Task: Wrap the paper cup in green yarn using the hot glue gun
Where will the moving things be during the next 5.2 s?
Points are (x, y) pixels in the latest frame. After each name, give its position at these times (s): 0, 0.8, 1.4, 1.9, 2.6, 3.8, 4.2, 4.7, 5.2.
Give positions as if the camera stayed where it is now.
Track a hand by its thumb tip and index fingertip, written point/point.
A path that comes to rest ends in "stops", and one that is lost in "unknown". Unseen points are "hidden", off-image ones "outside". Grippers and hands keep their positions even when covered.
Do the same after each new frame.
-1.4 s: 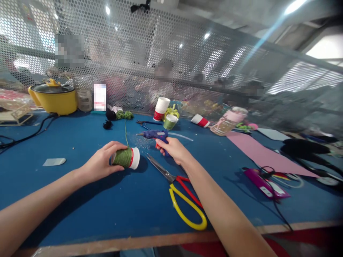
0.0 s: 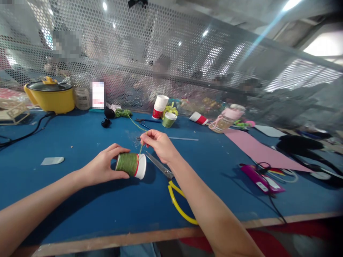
paper cup wrapped in green yarn: (131, 165) (134, 168) (135, 166) (134, 162) (132, 163) (129, 160) (127, 158) stops
green yarn: (138, 128) (137, 130) (135, 130) (137, 129) (134, 131) (126, 129) stops
left hand: (128, 174)/(131, 152) (130, 178)/(134, 156) (129, 175)/(134, 155) (128, 172)/(132, 153) (131, 171)/(132, 153) (124, 167)/(130, 151) (121, 162)/(128, 150) stops
right hand: (140, 136)/(143, 138) (135, 142)/(139, 145) (133, 145)/(139, 148) (134, 142)/(138, 146) (132, 145)/(136, 147) (158, 146)/(157, 143) (155, 142)/(156, 143) (153, 150)/(157, 155) (153, 151)/(159, 158)

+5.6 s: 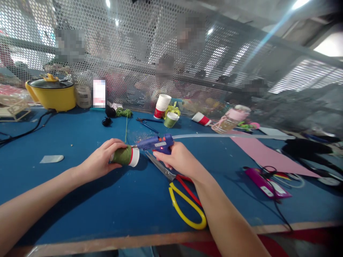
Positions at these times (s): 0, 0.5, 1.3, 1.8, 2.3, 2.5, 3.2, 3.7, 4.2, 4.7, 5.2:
paper cup wrapped in green yarn: (126, 156) (126, 156) (125, 154) (127, 157) (128, 158) (128, 158) (128, 159) (129, 162) (129, 160) (132, 163) (133, 161)
blue hot glue gun: (160, 143) (160, 145) (159, 149) (160, 145) (157, 143) (157, 142) (152, 140) (156, 140) hidden hidden hidden
green yarn: (126, 128) (126, 128) (126, 128) (126, 128) (126, 128) (126, 128) (126, 128) (129, 129) (137, 128) stops
left hand: (122, 161)/(127, 148) (123, 162)/(126, 147) (123, 162)/(125, 146) (123, 163)/(127, 148) (123, 164)/(129, 150) (122, 164)/(129, 150) (121, 164)/(129, 151) (121, 165)/(131, 153) (125, 168)/(129, 149) (125, 170)/(131, 152) (125, 167)/(132, 151)
right hand: (155, 153)/(161, 160) (155, 154)/(164, 162) (155, 157)/(161, 162) (155, 154)/(163, 162) (153, 152)/(159, 157) (153, 151)/(158, 156) (153, 141)/(156, 146) (121, 143)/(126, 151) (135, 137)/(139, 141) (134, 139)/(139, 144) (132, 142)/(138, 147)

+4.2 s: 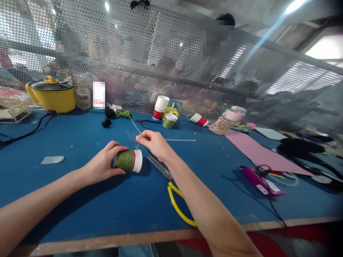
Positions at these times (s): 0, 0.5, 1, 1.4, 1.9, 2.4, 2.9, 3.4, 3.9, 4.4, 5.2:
paper cup wrapped in green yarn: (129, 161) (132, 163) (132, 161) (133, 161) (130, 158) (129, 160) (132, 166) (132, 171) (128, 162) (125, 158) (123, 154)
green yarn: (137, 128) (135, 129) (135, 129) (134, 129) (133, 129) (130, 131) (130, 132) (125, 131) stops
left hand: (125, 168)/(128, 149) (125, 170)/(131, 152) (125, 167)/(132, 152) (124, 166)/(133, 153) (129, 170)/(127, 145) (128, 168)/(128, 150) (129, 176)/(134, 155) (127, 180)/(135, 159) (123, 170)/(129, 153) (119, 164)/(127, 149) (121, 163)/(123, 145)
right hand: (135, 137)/(139, 142) (133, 140)/(138, 145) (132, 143)/(138, 147) (131, 144)/(137, 147) (132, 141)/(136, 144) (128, 144)/(135, 148) (130, 144)/(134, 147) (137, 136)/(138, 141) (155, 150)/(158, 148) (153, 144)/(154, 145) (151, 154)/(159, 159)

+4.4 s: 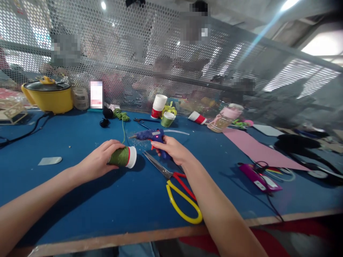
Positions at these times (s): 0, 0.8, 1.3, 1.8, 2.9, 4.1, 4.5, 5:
blue hot glue gun: (153, 136) (153, 145) (154, 146) (154, 144) (154, 145) (154, 143) (152, 142) (153, 145)
right hand: (151, 143)/(152, 144) (149, 153)/(157, 158) (149, 153)/(153, 157) (149, 151)/(157, 156) (149, 152)/(152, 157) (150, 150)/(158, 156) (148, 150)/(157, 155) (150, 152)/(154, 157)

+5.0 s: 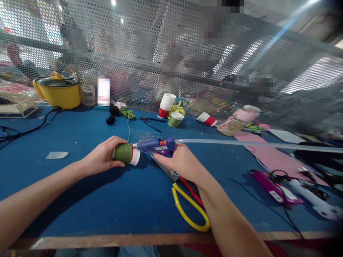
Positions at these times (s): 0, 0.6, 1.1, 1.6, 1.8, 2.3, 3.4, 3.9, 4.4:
paper cup wrapped in green yarn: (127, 153) (127, 153) (129, 156) (129, 156) (129, 155) (131, 157) (135, 164) (137, 163) (137, 162)
blue hot glue gun: (161, 146) (161, 146) (159, 142) (163, 134) (160, 135) hidden hidden hidden hidden
green yarn: (129, 128) (129, 128) (129, 128) (129, 128) (129, 128) (129, 128) (140, 130) stops
left hand: (125, 162)/(127, 144) (125, 162)/(127, 144) (124, 163)/(130, 147) (123, 163)/(130, 146) (123, 161)/(130, 147) (124, 163)/(134, 149) (132, 176)/(136, 152) (131, 171)/(137, 151) (131, 168)/(139, 151)
right hand: (157, 153)/(161, 159) (156, 154)/(161, 159) (155, 151)/(164, 159) (158, 141)/(161, 143) (158, 137)/(160, 144) (139, 135)/(140, 147) (139, 137)/(143, 142) (138, 140)/(142, 146) (137, 142)/(141, 147)

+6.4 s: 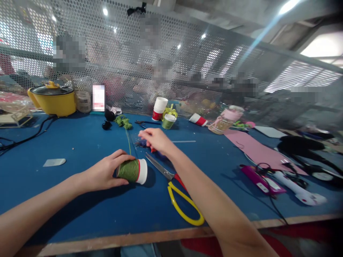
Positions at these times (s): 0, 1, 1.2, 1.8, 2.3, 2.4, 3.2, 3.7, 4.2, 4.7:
paper cup wrapped in green yarn: (132, 171) (127, 159) (126, 159) (126, 158) (126, 157) (126, 157) (125, 156) (126, 157) (127, 159) (127, 159)
blue hot glue gun: (147, 144) (157, 137) (159, 141) (157, 146) (158, 147) (158, 148) (158, 151) (158, 151) (157, 149) (156, 147)
left hand: (127, 179)/(135, 159) (121, 164)/(128, 151) (120, 163)/(127, 151) (121, 161)/(128, 149) (120, 161)/(128, 149) (120, 161)/(128, 149) (122, 162)/(126, 147) (121, 163)/(127, 148) (120, 163)/(128, 152) (121, 163)/(128, 152)
right hand: (141, 133)/(140, 139) (155, 144)/(158, 145) (154, 148)/(154, 148) (152, 154)/(157, 161) (153, 156)/(159, 164) (153, 156)/(159, 164) (153, 160)/(161, 166) (154, 159)/(160, 165) (153, 156)/(161, 163) (153, 155)/(160, 163)

